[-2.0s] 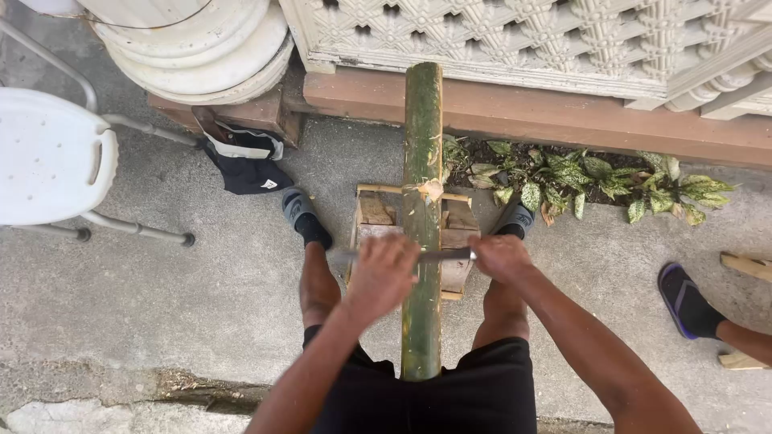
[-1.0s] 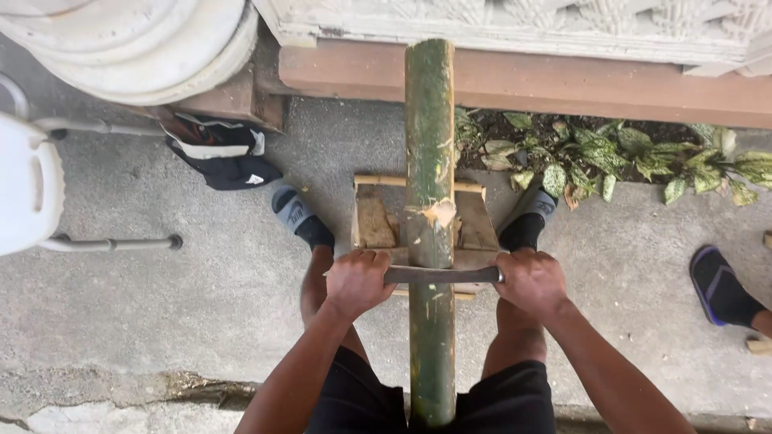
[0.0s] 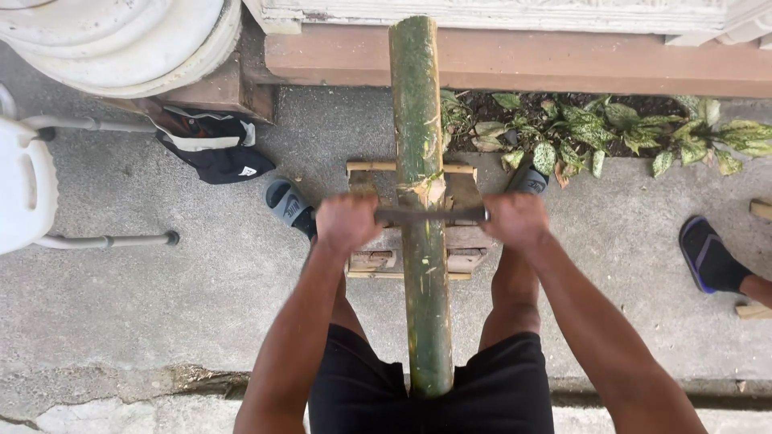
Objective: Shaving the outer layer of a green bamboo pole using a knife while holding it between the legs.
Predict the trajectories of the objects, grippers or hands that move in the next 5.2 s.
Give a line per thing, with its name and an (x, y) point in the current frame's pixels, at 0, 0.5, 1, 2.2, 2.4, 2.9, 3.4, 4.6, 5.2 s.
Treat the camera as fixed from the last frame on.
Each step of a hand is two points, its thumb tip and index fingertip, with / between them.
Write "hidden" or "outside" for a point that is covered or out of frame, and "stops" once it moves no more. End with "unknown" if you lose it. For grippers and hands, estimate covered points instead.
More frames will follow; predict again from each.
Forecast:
long dark-bladed knife: (425, 216) (426, 220) (424, 217) (421, 186) (427, 232) (431, 215) (429, 206) (431, 241) (424, 213)
left hand: (382, 220)/(365, 215) (376, 220)/(365, 216) (375, 220)/(360, 207) (373, 190)/(358, 180) (372, 219)/(361, 219) (377, 205)/(365, 215) (376, 191)/(368, 198) (383, 241)/(372, 235) (377, 209)/(361, 207)
right hand: (481, 219)/(492, 216) (484, 223)/(491, 220) (481, 221)/(491, 214) (470, 184)/(486, 191) (475, 228)/(486, 227) (478, 215)/(486, 212) (472, 209)/(483, 207) (487, 236)/(491, 230) (474, 197)/(492, 207)

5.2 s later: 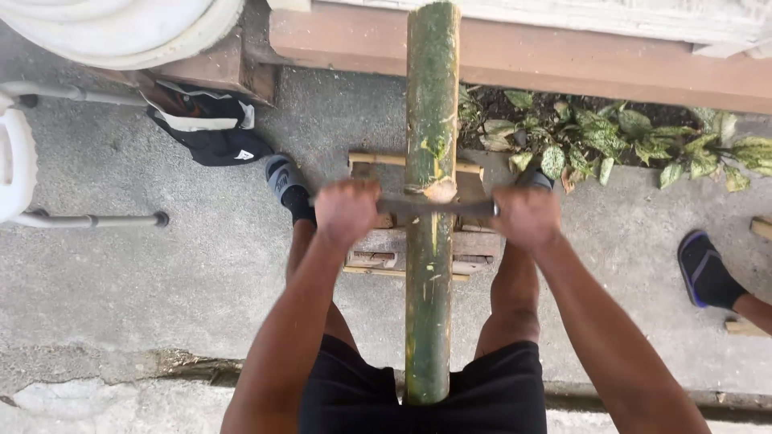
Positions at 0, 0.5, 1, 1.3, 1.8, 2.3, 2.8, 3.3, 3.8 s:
long dark-bladed knife: (432, 206) (438, 78) (442, 79) (438, 174) (437, 74) (435, 45) (442, 166) (436, 57) (440, 32)
left hand: (381, 200)/(364, 197) (375, 81)/(362, 69) (379, 82)/(368, 75) (378, 171)/(370, 164) (371, 78)/(361, 71) (368, 52)/(353, 52) (374, 167)/(369, 163) (371, 59)/(363, 49) (352, 33)/(334, 40)
right hand: (488, 191)/(506, 203) (504, 76)/(520, 84) (503, 86)/(522, 91) (498, 160)/(516, 168) (503, 83)/(520, 82) (492, 68)/(502, 64) (499, 163)/(507, 161) (498, 70)/(515, 77) (501, 33)/(509, 37)

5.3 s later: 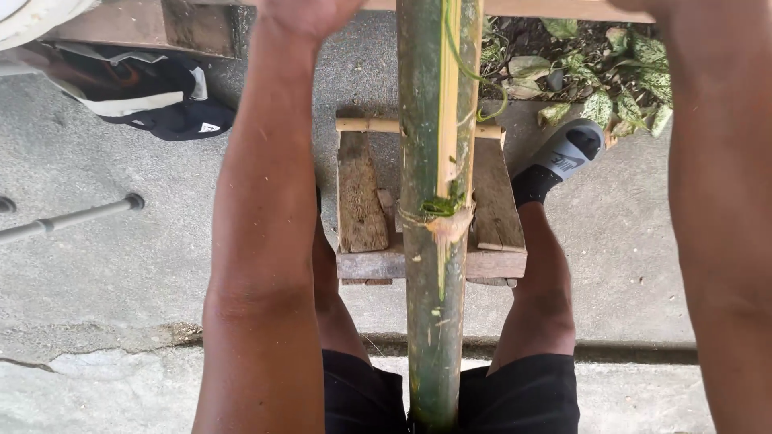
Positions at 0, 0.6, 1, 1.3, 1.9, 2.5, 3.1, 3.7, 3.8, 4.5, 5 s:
long dark-bladed knife: hidden (450, 138) (454, 140) (445, 98) (442, 123) (441, 179) (445, 132) (454, 224) (458, 259) (438, 184) (440, 221)
left hand: (370, 36)/(357, 14) (364, 134)/(356, 129) (382, 140)/(365, 134) (391, 110)/(341, 89) (387, 128)/(340, 119) (390, 182)/(345, 172) (398, 141)/(346, 131) (410, 239)/(373, 218) (410, 261)/(381, 243) (357, 183)/(340, 179) (357, 216)/(347, 214)
right hand: outside/(572, 12) (531, 132)/(547, 143) (496, 143)/(528, 124) (482, 117)/(520, 124) (476, 145)/(509, 149) (476, 181)/(509, 181) (480, 146)/(515, 159) (481, 243)/(513, 246) (486, 266)/(508, 262) (528, 190)/(549, 186) (524, 215)/(542, 214)

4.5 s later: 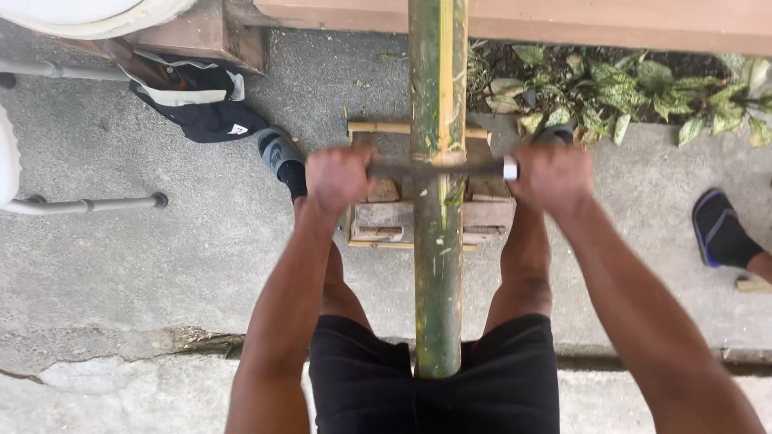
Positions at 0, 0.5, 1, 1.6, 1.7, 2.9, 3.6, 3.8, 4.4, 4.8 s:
long dark-bladed knife: (439, 170) (442, 200) (441, 211) (440, 219) (441, 215) (445, 179) (441, 172) (443, 171) (445, 183) (446, 176)
left hand: (372, 172)/(357, 168) (371, 200)/(362, 198) (373, 199)/(363, 205) (363, 197)/(359, 201) (366, 203)/(364, 202) (376, 171)/(368, 170) (375, 177)/(364, 167) (374, 171)/(367, 162) (377, 179)/(370, 171) (388, 209)/(376, 170)
right hand: (513, 174)/(530, 169) (512, 191)/(526, 190) (516, 208)/(529, 214) (510, 207)/(515, 202) (512, 208)/(514, 204) (512, 181)/(513, 174) (506, 169)/(513, 175) (504, 173)/(512, 171) (507, 184)/(515, 179) (503, 220)/(508, 217)

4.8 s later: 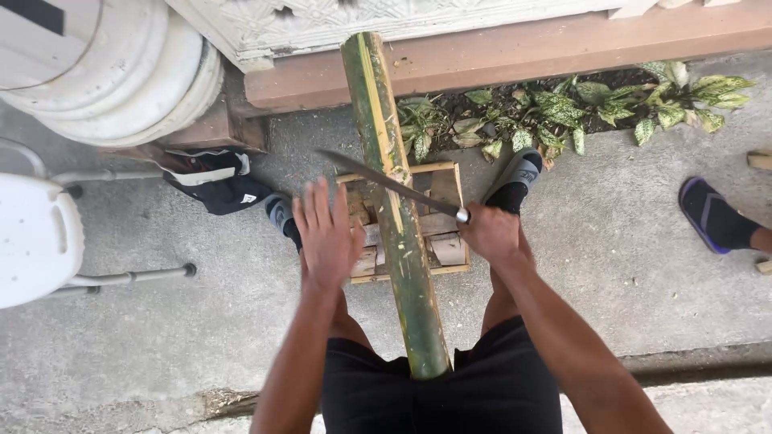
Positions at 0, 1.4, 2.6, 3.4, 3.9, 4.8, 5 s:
long dark-bladed knife: (408, 192) (395, 174) (421, 201) (391, 111) (386, 60) (401, 124) (399, 107)
right hand: (463, 220)/(469, 218) (448, 196)/(454, 183) (474, 204)/(479, 196) (442, 99)/(452, 113) (438, 52)/(438, 46) (453, 98)/(468, 117) (451, 80)/(467, 99)

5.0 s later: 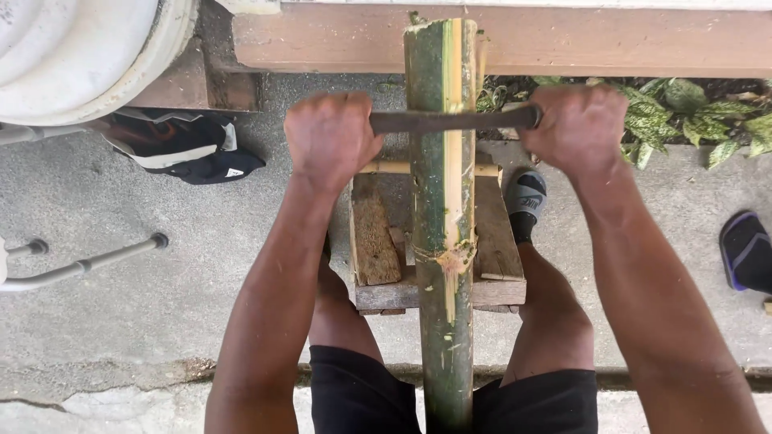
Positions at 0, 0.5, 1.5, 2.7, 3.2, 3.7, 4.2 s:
long dark-bladed knife: (449, 122) (446, 31) (453, 118) (464, 190) (458, 71) (450, 76) (449, 40)
left hand: (366, 104)/(350, 131) (360, 41)/(343, 38) (371, 103)/(358, 128) (385, 189)/(379, 190) (369, 70)/(362, 80) (359, 63)/(352, 80) (355, 24)/(348, 29)
right hand: (535, 87)/(551, 122) (534, 30)/(549, 37) (546, 82)/(567, 122) (537, 165)/(556, 188) (541, 61)/(572, 81) (522, 68)/(551, 92) (535, 26)/(556, 44)

